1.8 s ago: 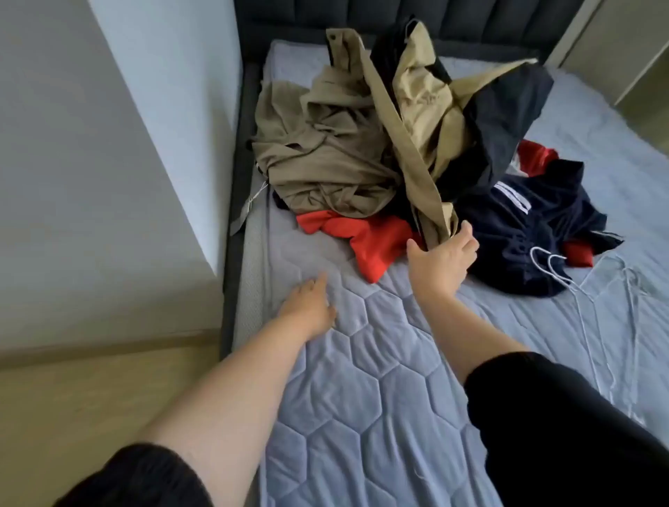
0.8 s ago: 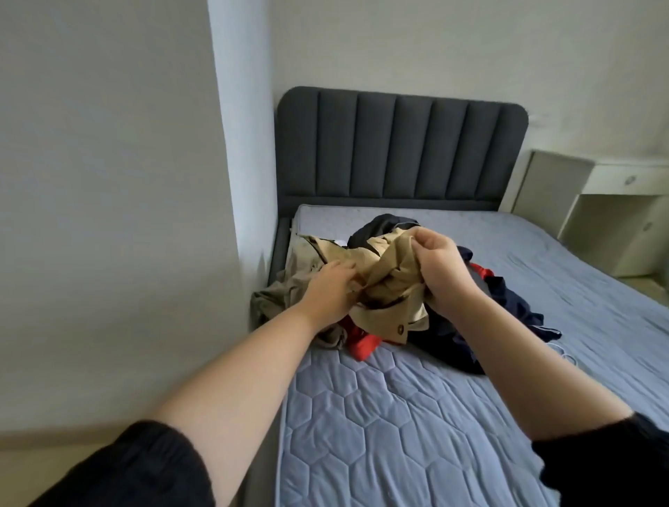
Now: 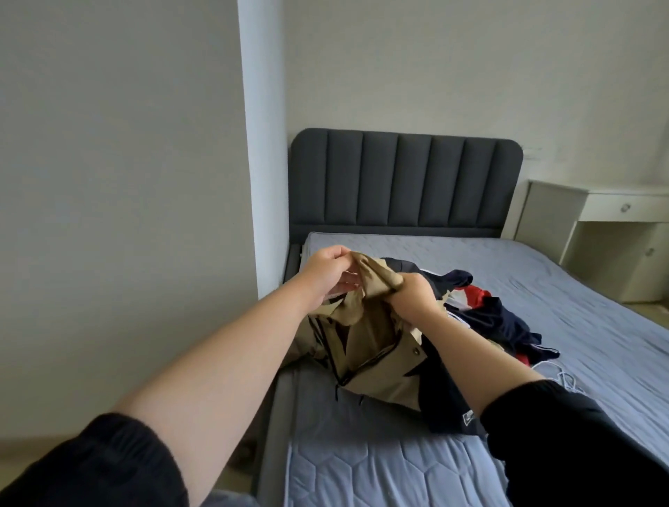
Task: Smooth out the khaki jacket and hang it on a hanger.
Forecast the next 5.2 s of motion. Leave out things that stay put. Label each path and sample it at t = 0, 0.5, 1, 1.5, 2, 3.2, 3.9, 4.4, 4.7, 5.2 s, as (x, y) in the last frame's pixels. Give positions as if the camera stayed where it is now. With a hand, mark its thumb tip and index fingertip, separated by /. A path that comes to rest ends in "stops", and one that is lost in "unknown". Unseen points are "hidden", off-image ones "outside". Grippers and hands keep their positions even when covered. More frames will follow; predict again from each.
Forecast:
khaki and black jacket: (385, 345) (335, 293) (60, 247) outside outside outside outside outside outside outside
left hand: (354, 256)/(361, 262) (312, 198)/(307, 176) outside outside outside outside outside outside outside outside
right hand: (386, 292)/(383, 292) (318, 169)/(314, 160) (5, 58)/(2, 47) outside outside (1, 259)/(28, 220) outside outside outside (23, 224)/outside

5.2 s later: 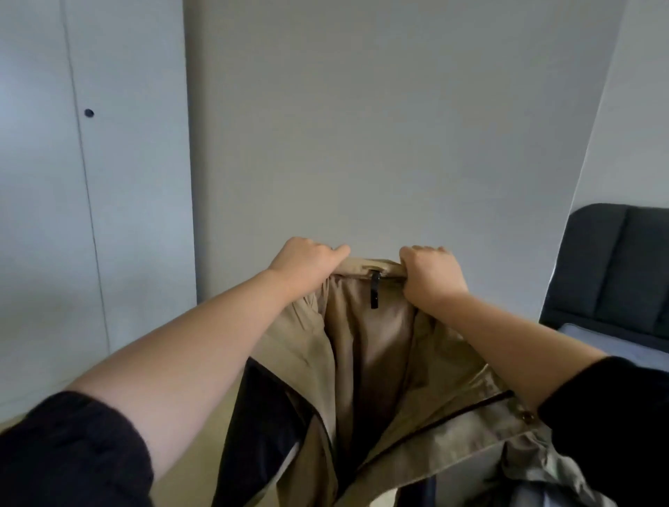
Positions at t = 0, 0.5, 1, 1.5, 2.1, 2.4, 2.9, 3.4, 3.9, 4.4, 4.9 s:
khaki and black jacket: (355, 402) (371, 426) (404, 402) (565, 366) outside outside outside outside outside outside outside
left hand: (317, 262)/(330, 256) (307, 289)/(307, 294) (379, 258)/(393, 267) (518, 155)/(484, 148) outside outside outside outside outside (446, 497)/(439, 471) outside
right hand: (417, 277)/(410, 271) (446, 307)/(445, 308) (497, 267)/(492, 272) outside outside outside outside outside outside outside outside

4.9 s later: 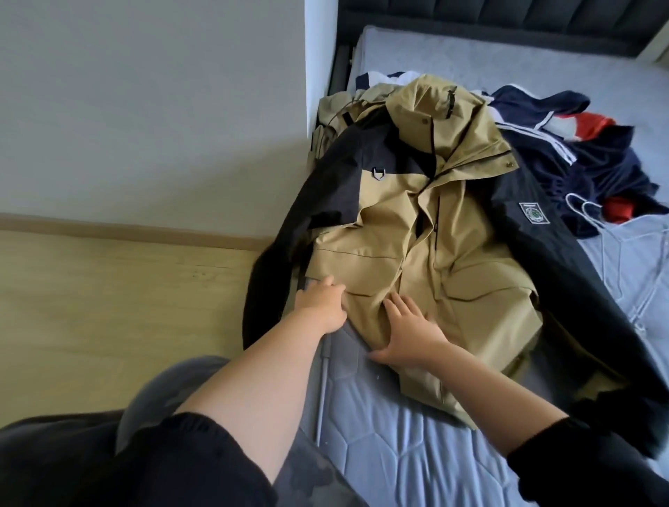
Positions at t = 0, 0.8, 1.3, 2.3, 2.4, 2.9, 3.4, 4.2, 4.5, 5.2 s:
khaki and black jacket: (434, 240) (439, 230) (437, 235) (437, 229) (438, 228) (431, 232) (429, 233) (422, 245) (427, 252) (445, 261)
left hand: (340, 308)/(342, 289) (365, 273)/(354, 248) (364, 241)/(368, 239) (384, 269)/(387, 265) (382, 257)/(387, 252) (374, 271)/(373, 233) (344, 240)/(355, 230) (324, 254)/(346, 238) (409, 328)/(412, 306) (423, 321)/(415, 305)
right hand: (369, 352)/(386, 299) (429, 293)/(427, 299) (415, 269)/(427, 267) (430, 246)/(424, 257) (428, 243)/(439, 265) (424, 228)/(426, 253) (384, 238)/(387, 259) (384, 270)/(380, 279) (544, 351)/(542, 331) (570, 344)/(554, 348)

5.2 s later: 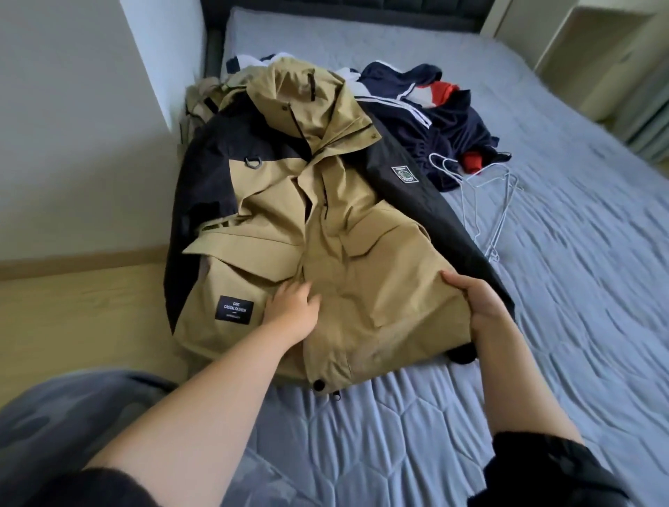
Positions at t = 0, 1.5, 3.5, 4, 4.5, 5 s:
khaki and black jacket: (324, 230) (323, 240) (305, 231) (308, 248) (309, 248) (323, 243)
left hand: (316, 290)/(309, 277) (242, 307)/(206, 284) (247, 326)/(254, 329) (214, 269)/(215, 279) (226, 277)/(236, 244) (337, 272)/(339, 245)
right hand: (432, 279)/(422, 285) (279, 281)/(284, 268) (294, 207)/(288, 218) (234, 250)/(227, 251) (277, 263)/(283, 244) (397, 255)/(398, 241)

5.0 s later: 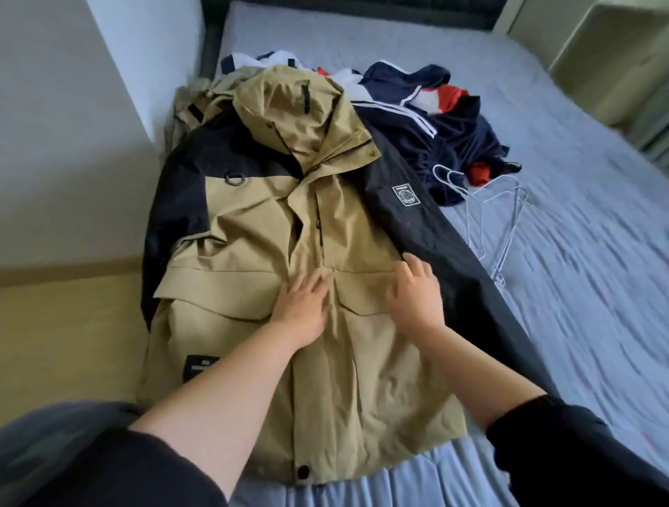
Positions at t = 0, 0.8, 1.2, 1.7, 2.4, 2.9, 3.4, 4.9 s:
khaki and black jacket: (314, 267) (306, 262) (306, 262) (306, 262) (306, 262) (306, 262) (306, 262) (294, 232)
white wire hanger: (486, 214) (498, 226) (564, 267) (563, 276) (481, 151) (273, 239) (294, 197) (353, 137)
white wire hanger: (495, 218) (509, 230) (576, 272) (577, 284) (553, 272) stops
left hand: (328, 300)/(331, 268) (378, 275)/(369, 258) (392, 278)/(381, 261) (390, 297)/(380, 279) (348, 306)/(346, 289) (224, 229)/(244, 232) (257, 211)/(270, 208) (177, 44)/(178, 38)
right hand: (394, 283)/(396, 267) (460, 284)/(469, 286) (527, 327)/(532, 320) (509, 324)/(510, 328) (483, 248)/(469, 249) (366, 273)/(357, 285) (369, 221)/(366, 237) (431, 187)/(420, 186)

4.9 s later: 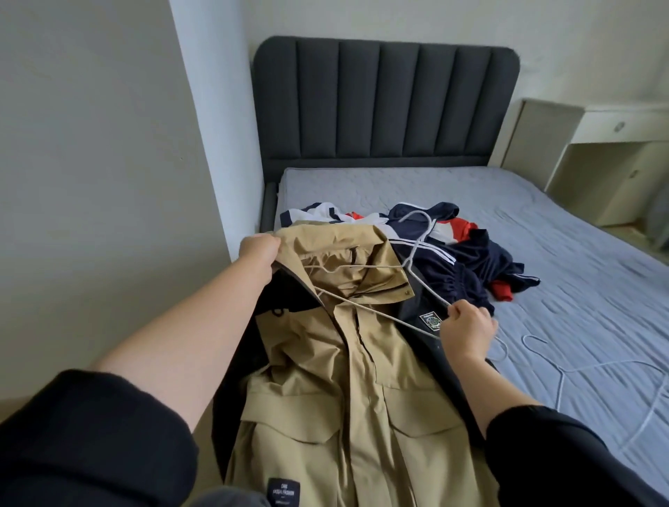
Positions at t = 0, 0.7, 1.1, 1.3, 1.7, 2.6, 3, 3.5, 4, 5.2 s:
khaki and black jacket: (350, 361) (336, 384) (333, 373) (333, 370) (331, 372) (335, 385) (321, 383) (278, 358) outside outside
white wire hanger: (392, 287) (339, 295) (327, 270) (321, 266) (296, 253) (301, 284) (255, 256) (229, 202) outside outside
left hand: (277, 242)/(276, 236) (322, 346)/(319, 349) (323, 265)/(309, 248) (313, 250)/(294, 254) (285, 240)/(275, 248) (282, 275)/(274, 284) (261, 256)/(254, 268) (224, 193)/(212, 207) unknown
right hand: (458, 321)/(448, 321) (371, 278)/(361, 293) (376, 257)/(361, 268) (370, 250)/(362, 267) (391, 306)/(401, 300) (383, 248)/(380, 256) (309, 257)/(321, 287) (309, 210)/(299, 215) outside outside

